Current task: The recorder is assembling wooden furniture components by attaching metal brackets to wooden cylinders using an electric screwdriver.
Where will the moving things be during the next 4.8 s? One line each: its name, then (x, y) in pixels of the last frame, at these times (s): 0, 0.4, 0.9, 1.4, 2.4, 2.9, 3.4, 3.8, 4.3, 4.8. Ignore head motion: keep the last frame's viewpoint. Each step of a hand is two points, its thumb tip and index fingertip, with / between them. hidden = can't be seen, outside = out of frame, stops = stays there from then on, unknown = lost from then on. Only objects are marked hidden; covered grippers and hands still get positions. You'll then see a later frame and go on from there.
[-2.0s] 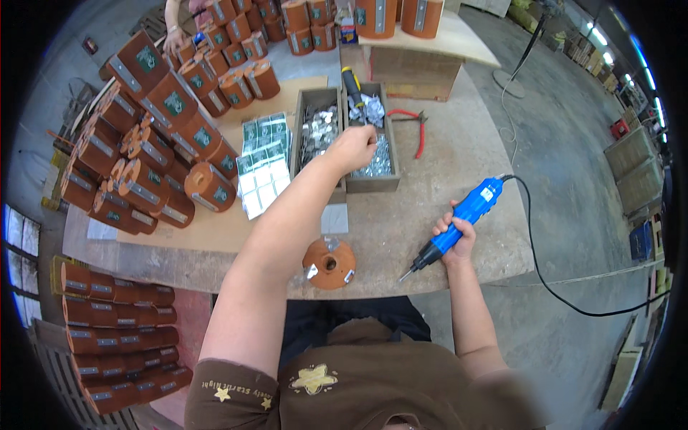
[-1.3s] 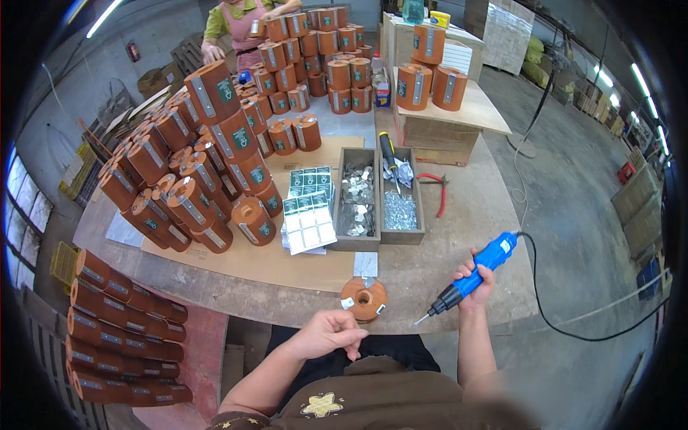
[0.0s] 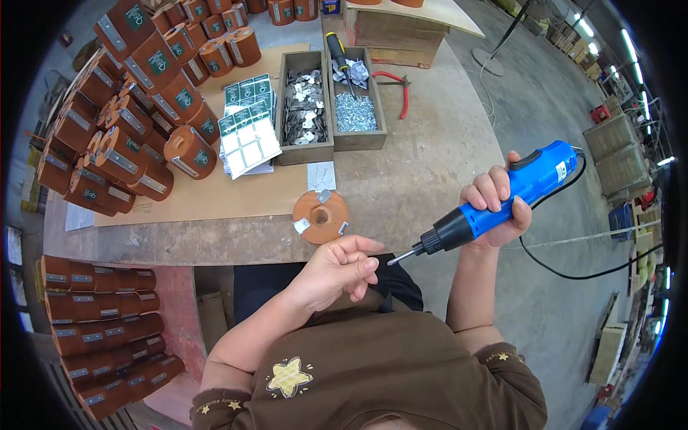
blue electric screwdriver: (500, 200) (508, 209) (488, 200) (494, 199) (502, 199) (488, 211) (497, 216) (511, 241) (516, 251) (529, 239)
left hand: (374, 259)/(378, 264) (388, 279)/(391, 286) (366, 251)/(368, 244) (371, 245)/(368, 242) (374, 262)/(373, 255) (366, 260)/(367, 248) (365, 264)/(368, 259) (372, 269)/(375, 265) (378, 272)/(375, 260) (346, 245)/(294, 208)
right hand: (521, 206)/(514, 149) (526, 226)/(525, 157) (507, 194)/(502, 156) (508, 193)/(507, 158) (515, 193)/(514, 157) (498, 212)/(499, 157) (501, 226)/(511, 159) (495, 274)/(531, 184) (490, 284)/(538, 190) (541, 260)/(574, 182)

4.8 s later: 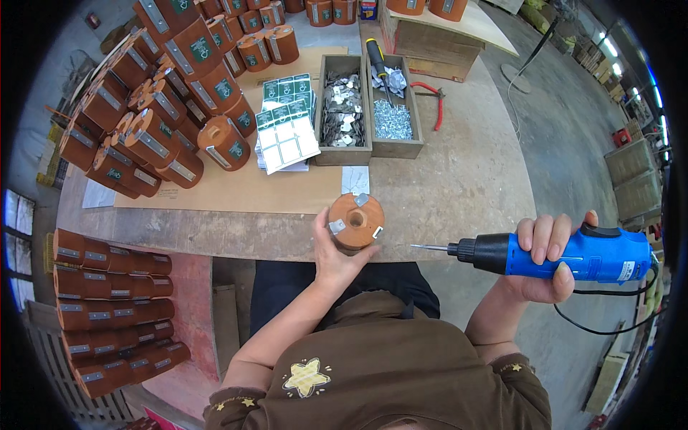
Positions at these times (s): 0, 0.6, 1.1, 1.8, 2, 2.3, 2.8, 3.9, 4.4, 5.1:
blue electric screwdriver: (554, 255) (560, 249) (555, 234) (560, 244) (563, 253) (564, 259) (559, 262) (513, 200) (506, 191) (496, 173)
small silver screw: (416, 246) (420, 247) (426, 234) (431, 238) (435, 243) (435, 248) (422, 256) (366, 233) (359, 233) hidden
small flat metal bracket: hidden hidden hidden hidden hidden (361, 126) (367, 235) stops
left hand: (374, 250)/(327, 209) (357, 248)/(347, 192) (336, 226)/(325, 173) (344, 143)/(344, 130) (342, 143)/(340, 133) (353, 136)/(352, 126) (356, 245)/(362, 236) (364, 244)/(362, 226) stops
right hand: (563, 275)/(596, 204) (561, 267)/(591, 199) (560, 250)/(583, 190) (565, 259)/(589, 202) (568, 268)/(593, 209) (573, 275)/(598, 216) (567, 279)/(594, 212) (456, 217)/(491, 135) (424, 214)/(460, 128) (385, 215)/(407, 132)

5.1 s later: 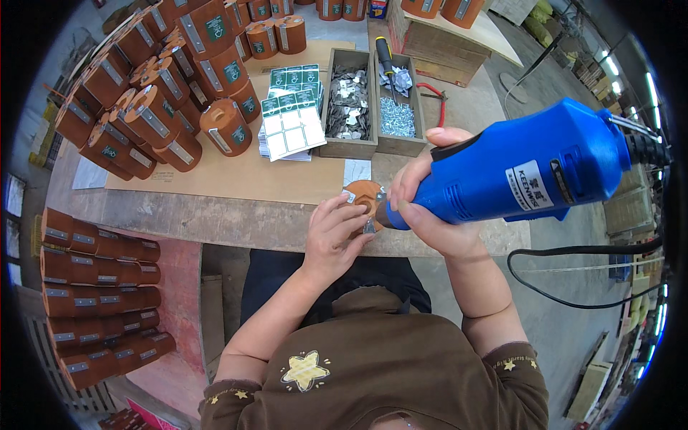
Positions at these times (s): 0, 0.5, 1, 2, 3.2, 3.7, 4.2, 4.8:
blue electric screwdriver: (511, 172) (511, 173) (501, 148) (493, 150) (486, 147) (472, 139) (453, 148) (512, 180)
right hand: (403, 205)/(432, 126) (406, 206)/(436, 127) (400, 191)/(422, 122) (397, 192)/(417, 128) (389, 197)/(407, 134) (383, 193)/(403, 134) (374, 211)/(385, 144) (503, 181)/(507, 148)

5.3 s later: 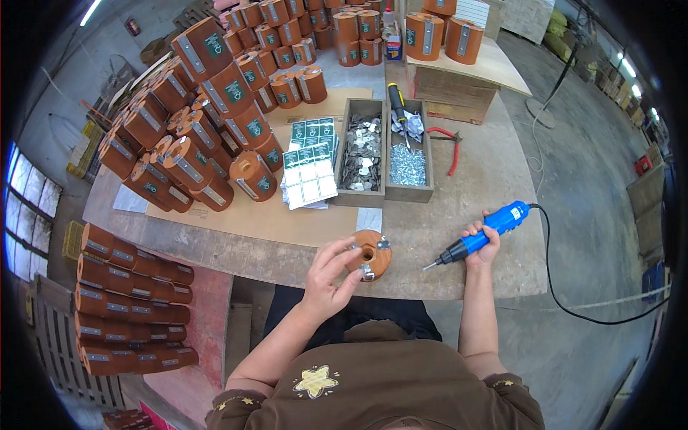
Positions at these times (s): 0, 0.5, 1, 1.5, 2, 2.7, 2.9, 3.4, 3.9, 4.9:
brown wooden cylinder with metal strips: (368, 255) (377, 266) (382, 260) (373, 260) (369, 261) (318, 87) (287, 86) (266, 103) (268, 108) (268, 108)
left hand: (360, 272)/(358, 254) (394, 279)/(398, 243) (395, 272)/(398, 241) (392, 275)/(394, 233) (362, 282)/(364, 261) (318, 111)/(311, 90) (297, 101)/(290, 91) (269, 104)/(265, 105) (310, 73)/(287, 62) (405, 180)/(409, 179)

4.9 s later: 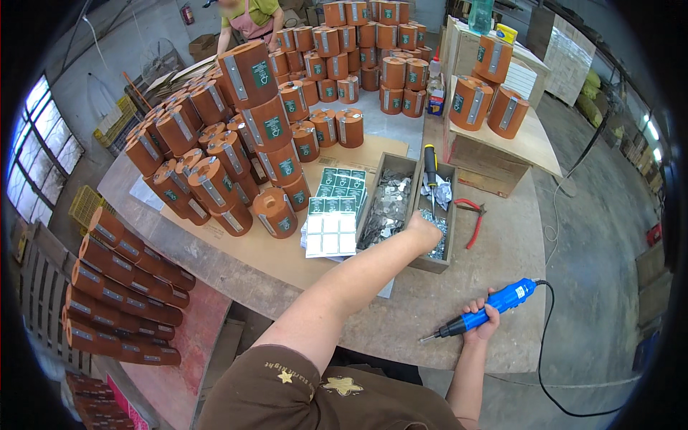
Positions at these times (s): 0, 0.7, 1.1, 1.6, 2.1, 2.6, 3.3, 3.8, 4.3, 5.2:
blue electric screwdriver: (489, 309) (490, 307) (497, 319) (507, 342) (501, 366) (486, 379) (518, 369) (529, 378) (523, 369) (524, 362)
brown wooden cylinder with metal strips: (275, 213) (275, 213) (275, 213) (275, 213) (275, 213) (275, 213) (276, 213) (263, 222) (381, 319) (380, 311)
small silver screw: hidden hidden (386, 332) (379, 348) (380, 361) (388, 363) (401, 366) (411, 368) (402, 369) (406, 363)
left hand: (427, 243)/(430, 241) (433, 241)/(432, 240) (386, 331)/(386, 330) (371, 351)/(377, 349) (373, 363)/(377, 362) (377, 372)/(377, 370) (291, 217)/(265, 195) (278, 233)/(255, 219) (372, 345)/(376, 323) (369, 234)/(370, 218)
right hand: (489, 307)/(492, 289) (489, 305)/(492, 287) (505, 315)/(507, 294) (520, 348)/(539, 296) (497, 381)/(531, 320) (472, 398)/(515, 335) (526, 378)/(552, 330) (535, 388)/(564, 342) (531, 379)/(557, 332) (530, 372)/(555, 327)

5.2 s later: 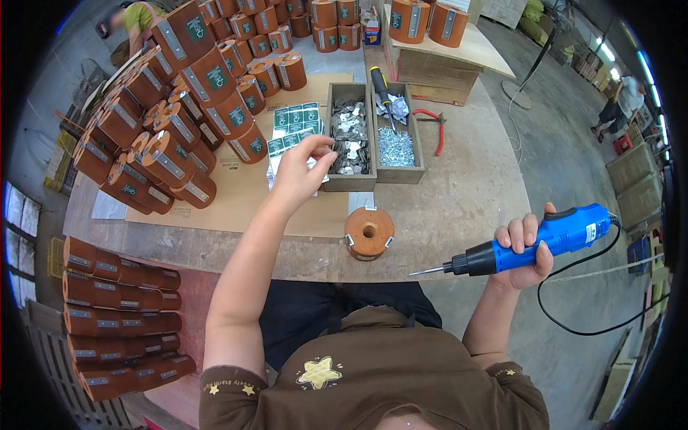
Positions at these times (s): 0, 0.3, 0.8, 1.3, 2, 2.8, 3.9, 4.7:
blue electric screwdriver: (534, 241) (546, 253) (552, 259) (553, 269) (532, 254) hidden (508, 242) (496, 237)
small silver screw: (414, 274) (425, 277) (437, 281) (437, 288) (418, 288) hidden (382, 262) (373, 258)
left hand: (332, 155)/(329, 140) (345, 161)/(356, 159) (340, 155)/(348, 152) (345, 153)/(350, 151) (340, 238)/(345, 236) (345, 248)/(365, 233) (376, 272)/(380, 253) (373, 271)/(378, 252)
right hand: (544, 249)/(552, 199) (554, 261)/(564, 212) (562, 265)/(571, 220) (562, 276)/(574, 230) (546, 259)/(550, 211) unknown

